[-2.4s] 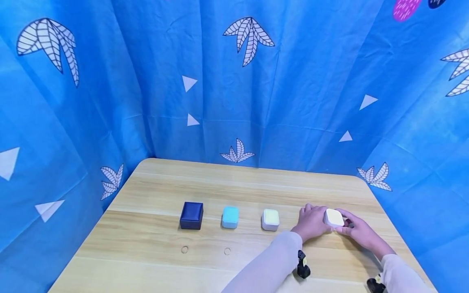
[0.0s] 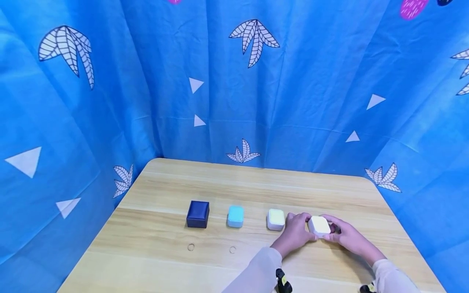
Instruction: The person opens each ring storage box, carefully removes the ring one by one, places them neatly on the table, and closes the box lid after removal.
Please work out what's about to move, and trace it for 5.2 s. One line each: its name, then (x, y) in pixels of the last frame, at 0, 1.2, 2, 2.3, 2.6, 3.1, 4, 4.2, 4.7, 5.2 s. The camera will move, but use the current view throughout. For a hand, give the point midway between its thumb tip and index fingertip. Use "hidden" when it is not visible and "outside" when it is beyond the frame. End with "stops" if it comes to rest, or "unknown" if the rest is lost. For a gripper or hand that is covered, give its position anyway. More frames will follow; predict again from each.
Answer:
right hand: (319, 226) (318, 225) (321, 225) (321, 224) (321, 223) (321, 219) (322, 217) (321, 216) (328, 219) (319, 227)

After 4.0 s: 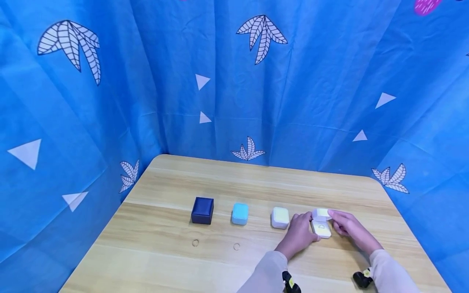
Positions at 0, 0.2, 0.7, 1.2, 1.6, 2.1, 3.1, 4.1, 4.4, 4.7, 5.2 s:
small metal ring: (321, 227) (321, 227) (321, 227) (321, 227) (322, 226) (322, 227) (324, 228) (324, 252) stops
right hand: (327, 217) (327, 216) (334, 220) (324, 227) (321, 228) (322, 226) (323, 228) (324, 251) stops

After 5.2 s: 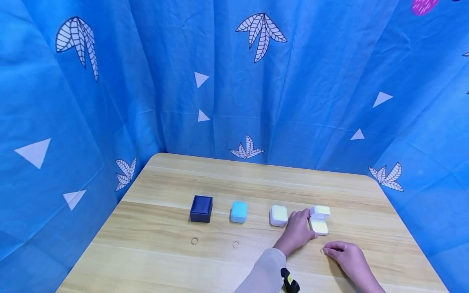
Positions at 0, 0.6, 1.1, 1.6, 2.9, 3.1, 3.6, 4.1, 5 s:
right hand: (322, 250) (324, 237) (330, 217) (328, 208) (324, 210) (325, 212) (324, 215) (323, 221) (324, 224)

